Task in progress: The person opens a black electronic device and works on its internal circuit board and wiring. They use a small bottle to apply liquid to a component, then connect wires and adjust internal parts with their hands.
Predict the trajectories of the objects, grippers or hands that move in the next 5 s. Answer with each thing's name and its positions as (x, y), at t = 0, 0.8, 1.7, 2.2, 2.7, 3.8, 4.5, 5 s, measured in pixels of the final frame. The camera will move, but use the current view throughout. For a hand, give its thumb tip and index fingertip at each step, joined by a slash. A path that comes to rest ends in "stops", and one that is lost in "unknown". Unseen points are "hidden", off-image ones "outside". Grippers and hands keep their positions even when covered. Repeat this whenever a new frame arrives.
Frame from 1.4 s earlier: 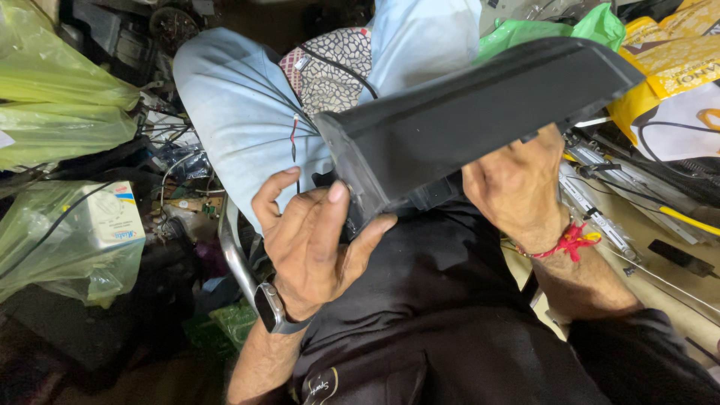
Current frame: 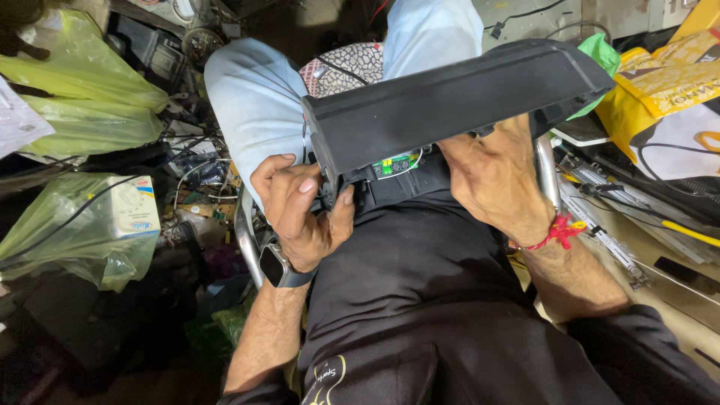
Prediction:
black plastic device housing: (444, 121) (442, 119) (441, 116) (437, 115) (430, 110) (420, 105) (407, 93) (405, 92)
left hand: (349, 182)/(309, 179) (354, 186)/(311, 181) (357, 182)/(309, 174) (358, 179)/(307, 162) (362, 180)/(281, 123) (353, 166)/(274, 113) (345, 146)/(258, 87) (346, 145)/(258, 90)
right hand: (455, 148)/(431, 126) (468, 142)/(440, 122) (456, 129)/(434, 110) (447, 123)/(425, 105) (435, 121)/(412, 100) (432, 101)/(404, 95) (414, 86)/(396, 83) (416, 85)/(394, 81)

